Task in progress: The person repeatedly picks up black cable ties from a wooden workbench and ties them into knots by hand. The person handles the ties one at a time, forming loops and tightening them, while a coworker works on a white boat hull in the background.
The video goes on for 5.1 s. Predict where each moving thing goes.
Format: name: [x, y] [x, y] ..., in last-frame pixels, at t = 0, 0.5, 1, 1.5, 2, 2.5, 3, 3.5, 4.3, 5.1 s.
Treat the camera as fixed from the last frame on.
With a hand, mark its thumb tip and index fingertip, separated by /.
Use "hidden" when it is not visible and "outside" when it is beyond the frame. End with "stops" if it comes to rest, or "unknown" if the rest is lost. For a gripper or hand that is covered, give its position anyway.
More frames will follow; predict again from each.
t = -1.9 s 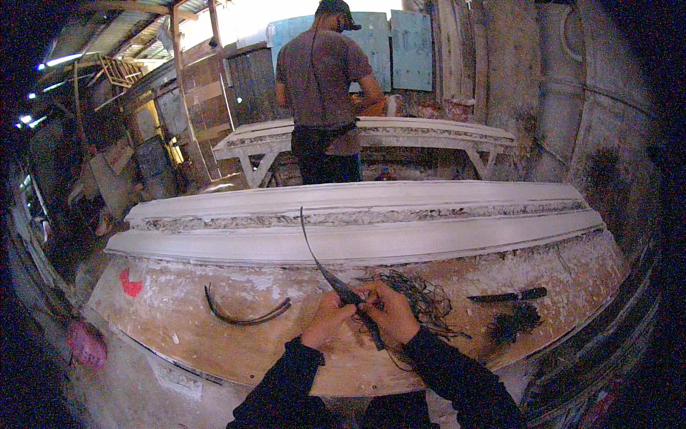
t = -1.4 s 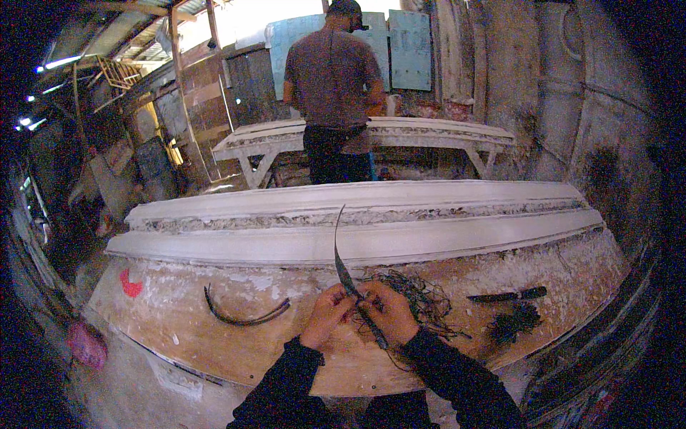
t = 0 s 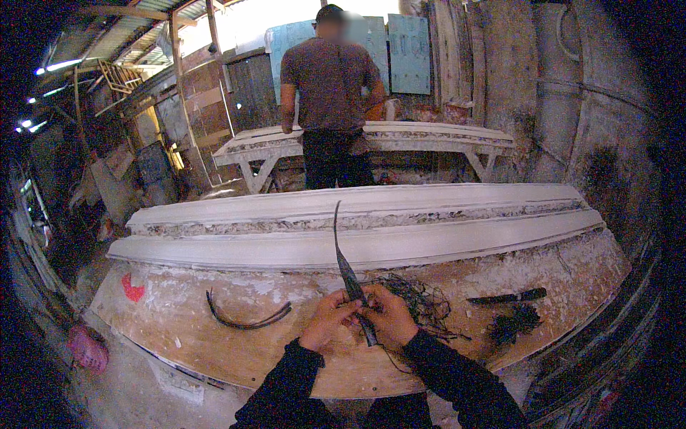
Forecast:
long black tapered strip: [349, 279] [344, 274] [345, 272] [314, 303] [334, 281] [364, 267] [353, 266] [343, 270] [335, 279] [330, 276]
right hand: [361, 311]/[362, 292] [360, 314]/[361, 292] [362, 313]/[362, 294] [363, 311]/[360, 294] [362, 310]/[362, 293] [370, 300]/[369, 286] [364, 308]/[365, 293] stops

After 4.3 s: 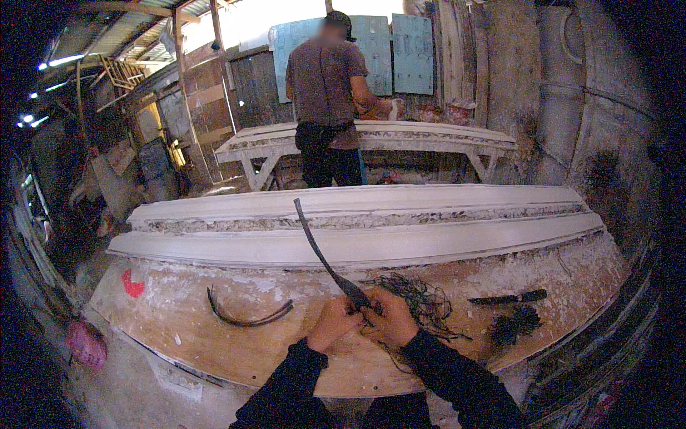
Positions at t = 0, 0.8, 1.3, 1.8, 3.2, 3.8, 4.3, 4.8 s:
long black tapered strip: [338, 278] [332, 274] [321, 289] [311, 302] [339, 267] [330, 277] [335, 269] [329, 273]
left hand: [361, 315]/[362, 308] [359, 304]/[359, 301] [355, 310]/[358, 304] [356, 310]/[357, 302] [355, 300]/[354, 302] [353, 300]/[354, 300] stops

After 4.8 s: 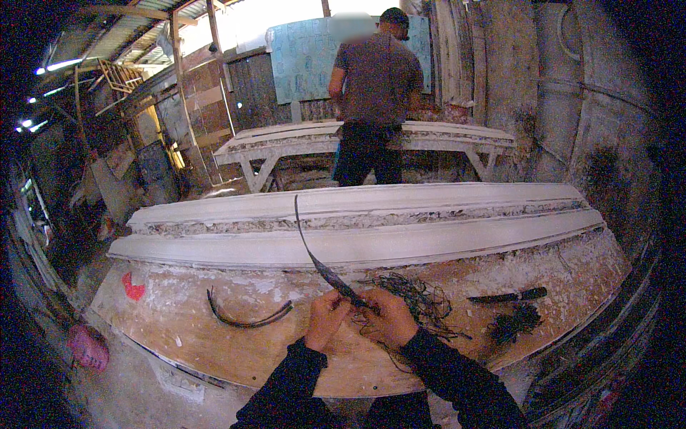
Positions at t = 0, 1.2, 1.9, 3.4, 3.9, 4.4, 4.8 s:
long black tapered strip: [327, 273] [348, 265] [353, 263] [356, 298] stops
right hand: [361, 312]/[358, 297] [365, 304]/[364, 292] [366, 300]/[366, 292] [357, 314]/[363, 311] [357, 313]/[361, 310] [358, 311]/[365, 308] [359, 310]/[367, 309]

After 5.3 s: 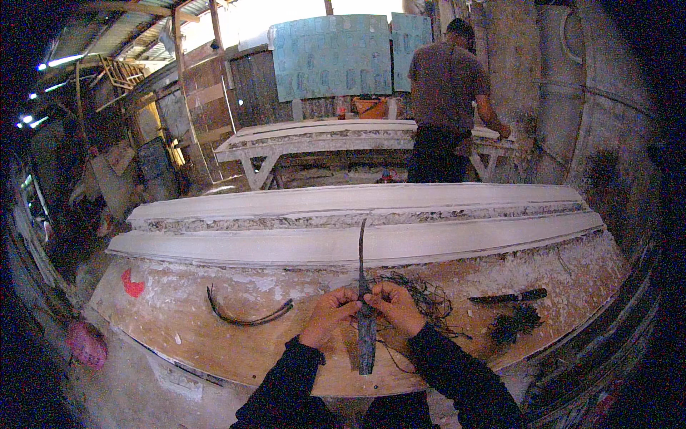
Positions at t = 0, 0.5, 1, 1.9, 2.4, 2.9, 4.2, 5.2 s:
long black tapered strip: [364, 300] [364, 300] [369, 304] [371, 315] [365, 321] [364, 321] [361, 334] [361, 331]
left hand: [359, 303]/[359, 303] [355, 300]/[354, 302] [361, 310]/[358, 308] [366, 321]/[368, 318] [363, 309]/[364, 313] [363, 309]/[363, 311] [363, 313]/[359, 312] [360, 306]/[356, 307]

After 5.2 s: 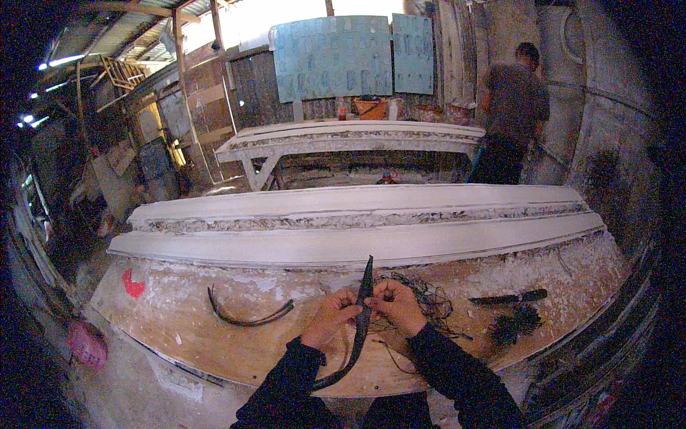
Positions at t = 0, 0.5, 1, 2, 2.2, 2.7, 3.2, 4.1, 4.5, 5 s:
long black tapered strip: [361, 331] [360, 327] [371, 323] [370, 323] [369, 317] [369, 316] [367, 318] stops
left hand: [360, 307]/[357, 307] [360, 302]/[357, 303] [358, 303]/[359, 296] [353, 297]/[352, 296] [354, 296]/[353, 294] [359, 302]/[362, 299] [360, 307]/[361, 300] [355, 306]/[356, 304] stops
right hand: [368, 302]/[376, 298] [365, 305]/[372, 298] [368, 301]/[371, 300] [363, 306]/[370, 305] [365, 302]/[372, 304] [366, 301]/[369, 305] stops

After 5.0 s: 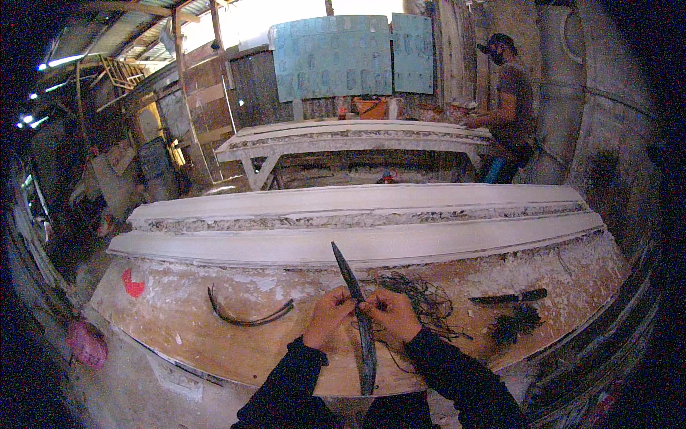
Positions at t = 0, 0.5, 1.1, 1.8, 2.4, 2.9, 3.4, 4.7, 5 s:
left hand: [355, 302]/[356, 302] [352, 300]/[351, 304] [350, 297]/[352, 299] [348, 301]/[352, 299] [350, 301]/[352, 297] [350, 299]/[350, 296] [351, 294]/[352, 288] [353, 299]/[354, 303] [353, 295]/[354, 303]

